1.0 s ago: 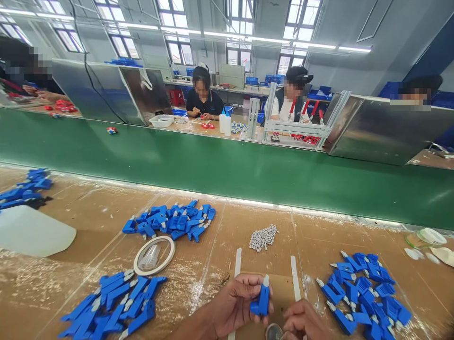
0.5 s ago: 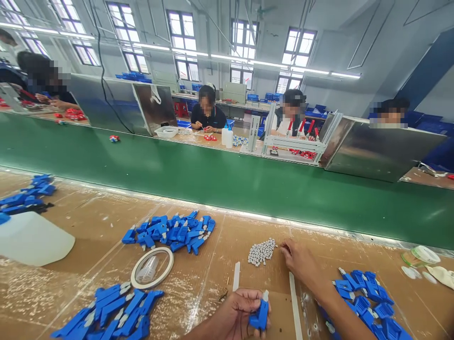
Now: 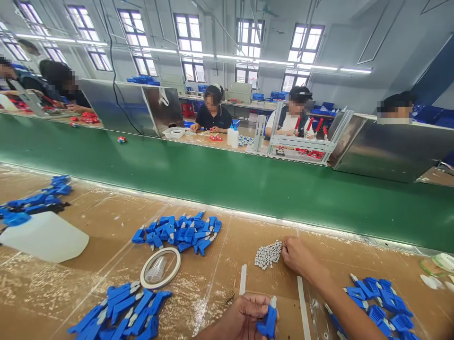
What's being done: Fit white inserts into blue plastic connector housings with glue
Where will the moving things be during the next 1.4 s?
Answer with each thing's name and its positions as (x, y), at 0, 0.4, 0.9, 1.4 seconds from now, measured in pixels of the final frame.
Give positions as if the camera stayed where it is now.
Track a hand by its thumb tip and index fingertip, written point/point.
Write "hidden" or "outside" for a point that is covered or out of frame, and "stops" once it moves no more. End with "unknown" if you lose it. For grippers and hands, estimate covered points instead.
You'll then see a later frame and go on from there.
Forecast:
blue connector housing with white tip: (270, 320) (268, 307) stops
left hand: (270, 308)/(275, 318) (269, 297)/(273, 307) (271, 296)/(273, 303) (268, 299)/(271, 303)

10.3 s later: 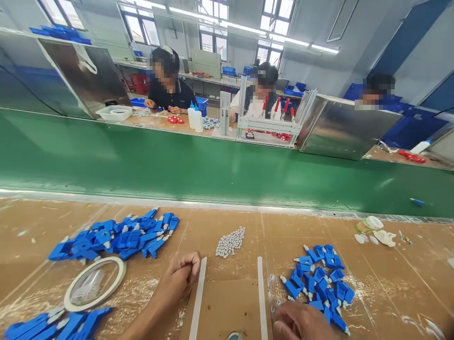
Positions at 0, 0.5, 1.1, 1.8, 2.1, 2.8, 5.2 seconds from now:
blue connector housing with white tip: hidden hidden (259, 298) (219, 279) (219, 277) (219, 281) (228, 303)
left hand: (196, 271)/(194, 279) (202, 273)/(207, 275) (260, 311)/(260, 298) (220, 272)/(218, 275) (220, 273)/(218, 275) (221, 273)/(216, 277) (229, 295)/(231, 302)

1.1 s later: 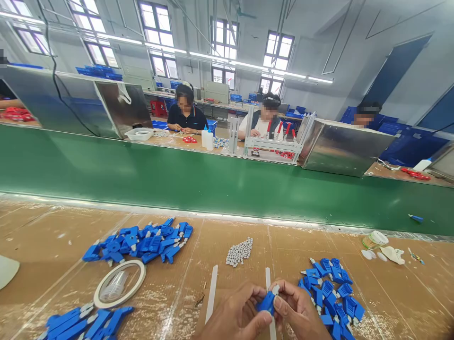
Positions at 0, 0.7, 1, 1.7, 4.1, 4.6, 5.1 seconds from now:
blue connector housing with white tip: (268, 302) (229, 287) (229, 285) (229, 289) (238, 310) (235, 309) (234, 309)
left hand: (269, 312)/(269, 304) (230, 280)/(228, 283) (230, 281)/(228, 283) (231, 281)/(226, 285) (239, 301)/(240, 311) (237, 300)/(238, 310) (236, 301)/(237, 309)
right hand: (276, 300)/(269, 307) outside/(247, 339) (244, 339)/outside outside unknown

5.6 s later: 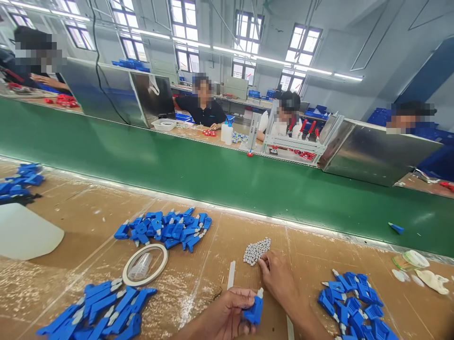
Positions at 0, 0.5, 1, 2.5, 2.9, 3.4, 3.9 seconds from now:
right hand: (262, 260)/(259, 265) (265, 271)/(266, 281) (269, 298)/(264, 305) (263, 299)/(261, 309) (263, 298)/(262, 311) (262, 302)/(264, 311) (263, 307)/(263, 303)

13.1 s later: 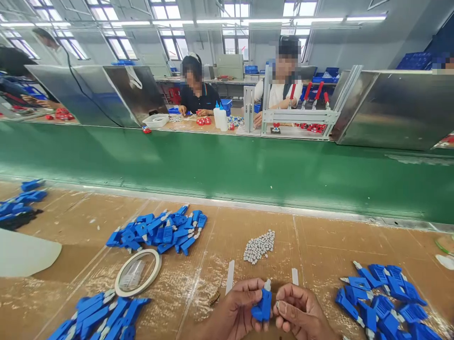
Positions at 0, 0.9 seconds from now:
small white insert: (277, 305) (286, 299)
right hand: (276, 302)/(276, 303) (289, 293)/(282, 297)

